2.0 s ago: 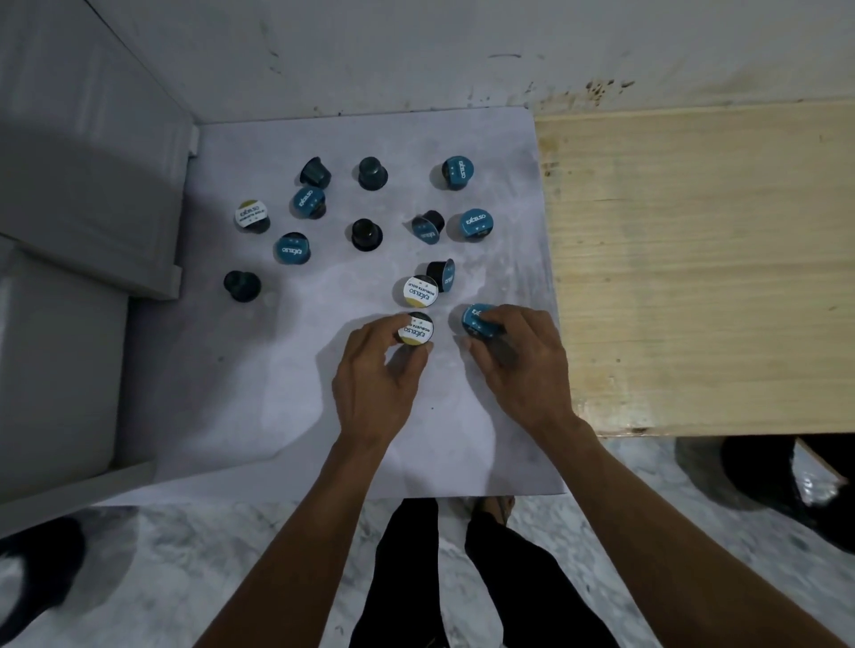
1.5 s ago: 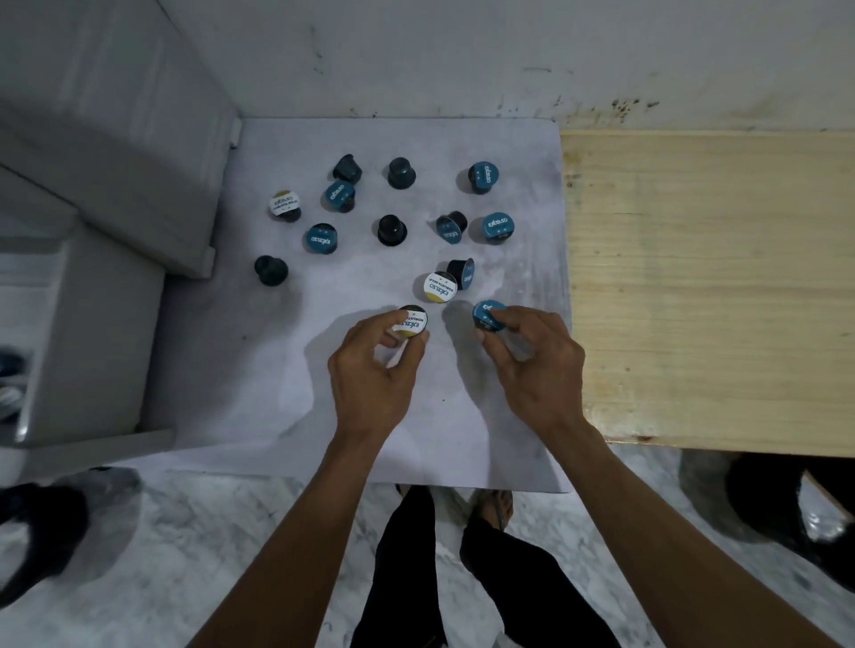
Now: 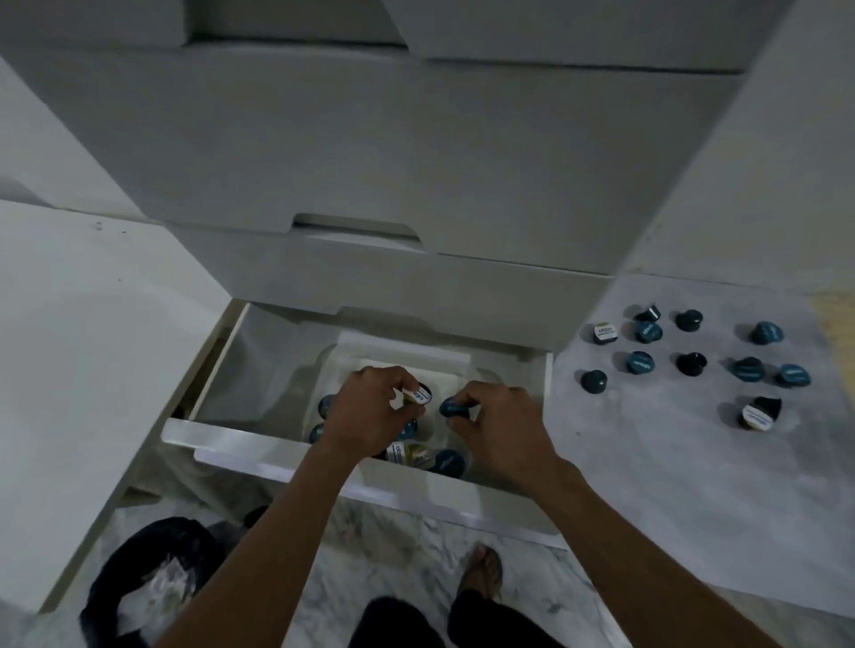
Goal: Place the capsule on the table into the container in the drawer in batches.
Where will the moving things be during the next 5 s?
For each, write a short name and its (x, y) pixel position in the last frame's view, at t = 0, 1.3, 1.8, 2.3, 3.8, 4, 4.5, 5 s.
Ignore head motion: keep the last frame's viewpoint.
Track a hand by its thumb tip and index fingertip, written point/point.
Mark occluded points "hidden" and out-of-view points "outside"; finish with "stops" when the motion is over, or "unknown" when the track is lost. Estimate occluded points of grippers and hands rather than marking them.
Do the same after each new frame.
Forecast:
white-lidded coffee capsule: (418, 394) (431, 428) stops
blue-lidded coffee capsule: (454, 408) (456, 425) (455, 435) stops
blue-lidded coffee capsule: (640, 362) (640, 362) (640, 362) (640, 362) (649, 369) (656, 377) (663, 378) (688, 387)
white-lidded coffee capsule: (757, 417) (757, 417) (757, 417) (757, 417) (741, 416) (738, 411) (745, 413) (777, 393)
left hand: (421, 406)/(417, 392) (427, 424)/(436, 415) (434, 408)/(439, 391) (452, 401)/(449, 386) (667, 383)/(648, 367) (669, 389)/(658, 374) (675, 387)/(664, 377) (702, 403)/(690, 383)
right hand: (451, 417)/(451, 407) (468, 422)/(455, 410) (460, 420)/(448, 398) (477, 410)/(475, 387) (746, 432)/(749, 416) (739, 423)/(746, 411) (744, 423)/(752, 414) (776, 403)/(780, 390)

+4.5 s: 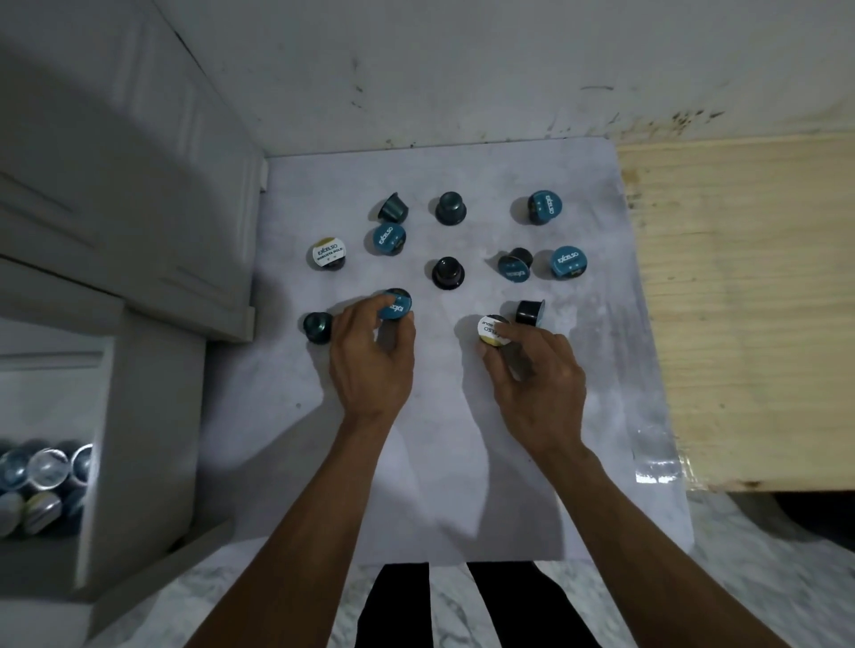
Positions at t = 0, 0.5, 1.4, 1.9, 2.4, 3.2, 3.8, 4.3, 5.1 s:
blue-lidded coffee capsule: (395, 303) (281, 361) outside outside outside outside stops
white-lidded coffee capsule: (493, 330) (427, 330) outside outside outside outside outside stops
left hand: (407, 314)/(393, 302) (305, 380)/(283, 351) outside outside outside outside outside outside (271, 400)/(261, 367)
right hand: (488, 346)/(501, 331) (414, 356)/(430, 328) outside outside outside outside outside outside (454, 410)/(476, 376)

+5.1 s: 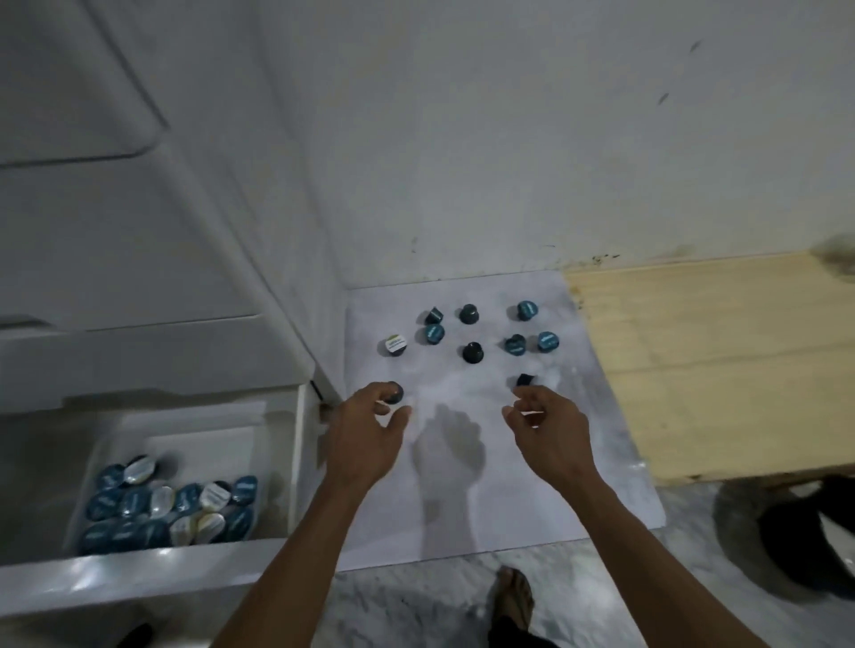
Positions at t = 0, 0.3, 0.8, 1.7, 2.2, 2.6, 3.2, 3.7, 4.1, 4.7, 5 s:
white-lidded dark green coffee capsule: (394, 393) (394, 393) (406, 394) (437, 390) (445, 390) (384, 391) (1, 547) (133, 460) (164, 463) (160, 471) (157, 472)
blue-lidded coffee capsule: (525, 382) (525, 382) (519, 387) (512, 387) (509, 385) (455, 382) (140, 548) (172, 458) (186, 459) (179, 471) (175, 470)
left hand: (408, 409)/(400, 392) (409, 396)/(380, 373) (411, 400)/(405, 388) (446, 400)/(433, 389) (451, 399)/(440, 392) (391, 402)/(380, 390) (11, 566)/outside (133, 475)/(135, 455) (160, 477)/(166, 459) stops
right hand: (507, 409)/(514, 393) (522, 399)/(543, 367) (516, 393)/(521, 372) (508, 400)/(514, 381) (507, 399)/(515, 388) (455, 394)/(464, 380) (158, 562)/(166, 531) (188, 466)/(192, 449) (202, 471)/(203, 454) (208, 474)/(205, 462) (206, 471)/(202, 461)

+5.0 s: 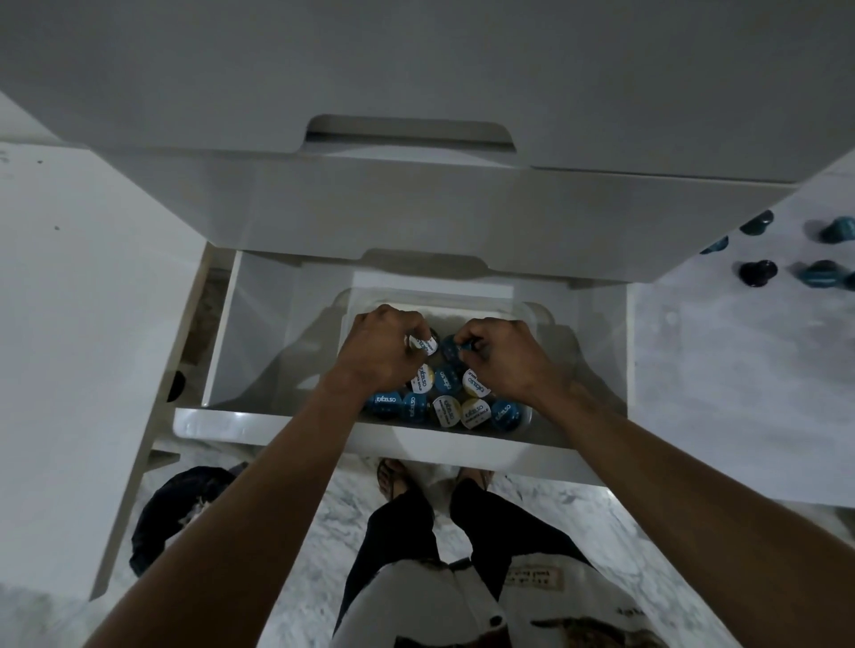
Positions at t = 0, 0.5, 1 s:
left hand: (425, 352)/(430, 338) (427, 351)/(429, 331) (449, 366)/(446, 339)
right hand: (466, 351)/(457, 340) (470, 347)/(462, 334) (514, 372)/(523, 335)

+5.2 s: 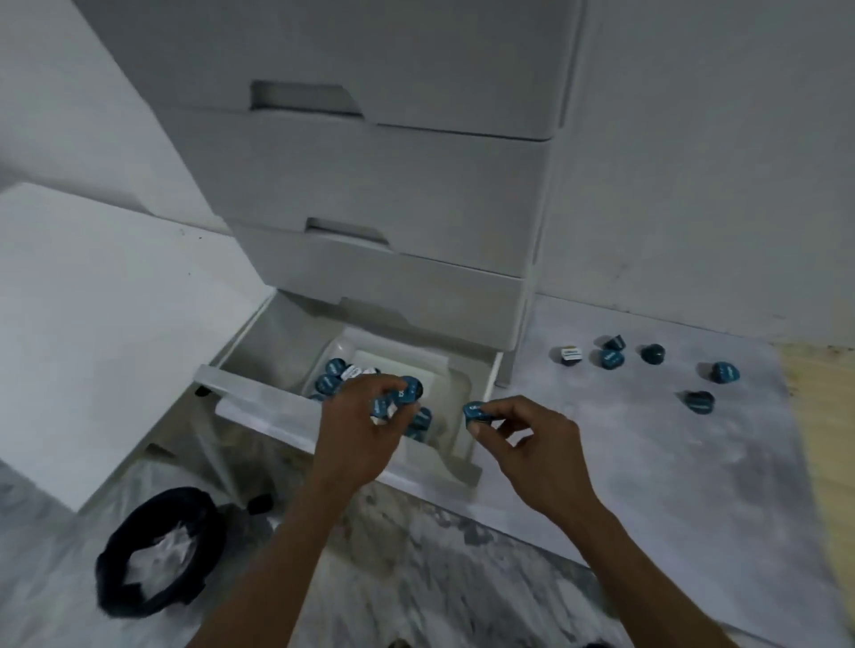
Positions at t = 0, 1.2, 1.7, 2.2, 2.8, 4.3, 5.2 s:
blue-lidded coffee capsule: (477, 412) (421, 380) (420, 379) (419, 384) (425, 396) stops
left hand: (415, 406)/(405, 384) (399, 385)/(406, 377) (402, 387)/(407, 379) (404, 389)/(406, 382) (403, 383)/(412, 377) (571, 378)/(566, 356) (627, 368)/(610, 355)
right hand: (478, 429)/(480, 414) (424, 386)/(426, 382) (426, 384)/(427, 377) (422, 384)/(421, 368) (431, 382)/(426, 383) (614, 382)/(634, 364) (700, 403)/(693, 396)

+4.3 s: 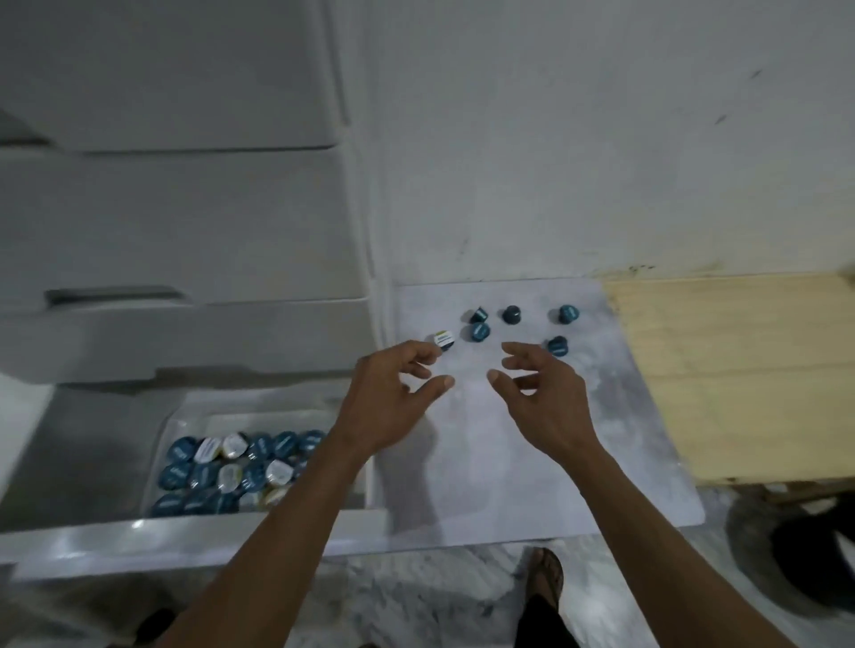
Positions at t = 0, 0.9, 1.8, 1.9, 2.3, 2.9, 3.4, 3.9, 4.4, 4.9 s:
blue-lidded coffee capsule: (478, 331) (487, 329) (499, 336) (501, 340) (488, 344) (161, 517) (139, 436) (189, 417) stops
blue-lidded coffee capsule: (557, 346) (561, 344) (565, 337) (568, 337) (547, 326) (290, 477) (215, 425) (215, 413) (216, 417) (221, 417)
left hand: (452, 381)/(441, 359) (499, 334)/(481, 326) (510, 343)/(495, 335) (510, 347)/(495, 340) (493, 353)/(487, 338) (179, 528)/(156, 511) (149, 449)/(140, 434) (193, 427)/(192, 413) (188, 418)/(203, 409) (184, 448)/(182, 443)
right hand: (492, 370)/(504, 345) (561, 346)/(555, 341) (567, 347)/(571, 338) (567, 346)/(572, 338) (547, 335)/(551, 324) (296, 496)/(302, 474) (219, 437)/(219, 423) (214, 421)/(220, 407) (223, 422)/(228, 413) (223, 424)/(229, 410)

